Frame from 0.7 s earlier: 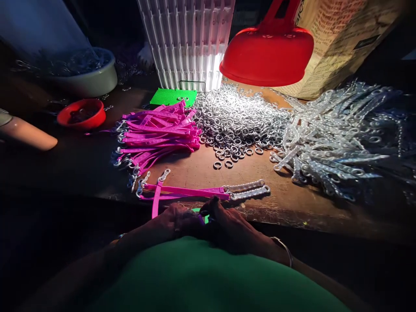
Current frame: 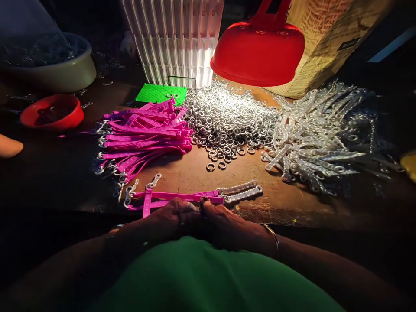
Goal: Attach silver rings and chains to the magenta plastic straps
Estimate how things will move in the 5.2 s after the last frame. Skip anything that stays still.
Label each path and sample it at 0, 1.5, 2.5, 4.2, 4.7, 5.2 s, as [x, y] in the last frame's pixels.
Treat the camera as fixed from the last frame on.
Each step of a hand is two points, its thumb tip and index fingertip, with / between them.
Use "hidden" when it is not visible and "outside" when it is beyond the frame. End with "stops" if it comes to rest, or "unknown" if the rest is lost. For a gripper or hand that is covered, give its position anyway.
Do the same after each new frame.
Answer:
magenta strap with silver hook: [147, 208] [148, 212] [196, 195] [196, 186] stops
small silver ring: hidden [202, 204] [228, 200] hidden hidden hidden
small silver ring: hidden hidden hidden hidden [216, 100] [229, 109]
left hand: [201, 216]/[194, 226] [212, 222]/[197, 226] [190, 190]/[191, 187] unknown
right hand: [209, 230]/[201, 220] [209, 232]/[204, 223] [253, 181]/[251, 175] [224, 125]/[221, 121] [219, 105]/[213, 105] [230, 108]/[225, 110]

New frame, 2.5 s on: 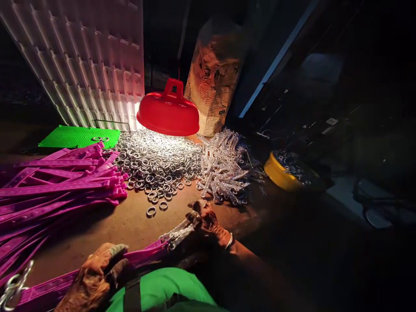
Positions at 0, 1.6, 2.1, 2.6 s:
magenta strap with silver hook: [133, 257] [124, 252] stops
magenta strap with silver hook: hidden hidden [54, 235] [56, 244]
small silver ring: hidden hidden [149, 144] [160, 153]
right hand: [190, 214]/[188, 209] [157, 167]/[154, 163] [152, 148]/[147, 148] [160, 152]/[157, 153]

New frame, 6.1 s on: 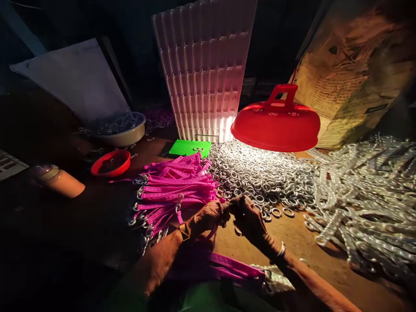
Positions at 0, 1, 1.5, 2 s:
magenta strap with silver hook: [181, 223] [188, 227] [188, 231] [182, 236]
left hand: [235, 207]/[229, 215] [236, 211]/[229, 215] [239, 219]/[233, 225] [247, 257]/[224, 265]
right hand: [235, 209]/[234, 209] [241, 213]/[235, 205] [238, 209]/[238, 210] [245, 285]/[244, 269]

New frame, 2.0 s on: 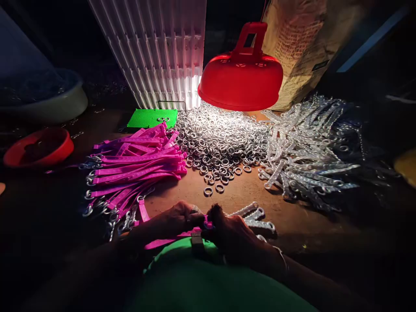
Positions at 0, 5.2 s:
left hand: [209, 216]/[190, 227] [194, 179]/[192, 184]
right hand: [210, 236]/[208, 224] [213, 126]/[211, 127]

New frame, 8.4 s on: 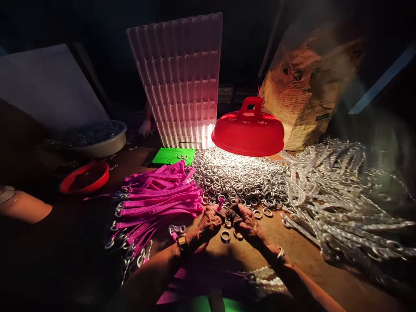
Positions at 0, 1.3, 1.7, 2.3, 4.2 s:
magenta strap with silver hook: hidden [202, 255] [202, 259] [173, 303] [163, 289]
right hand: [232, 216]/[233, 216] [230, 214]/[227, 212] [230, 210]/[225, 214] [238, 305]/[232, 291] [222, 301]/[220, 303]

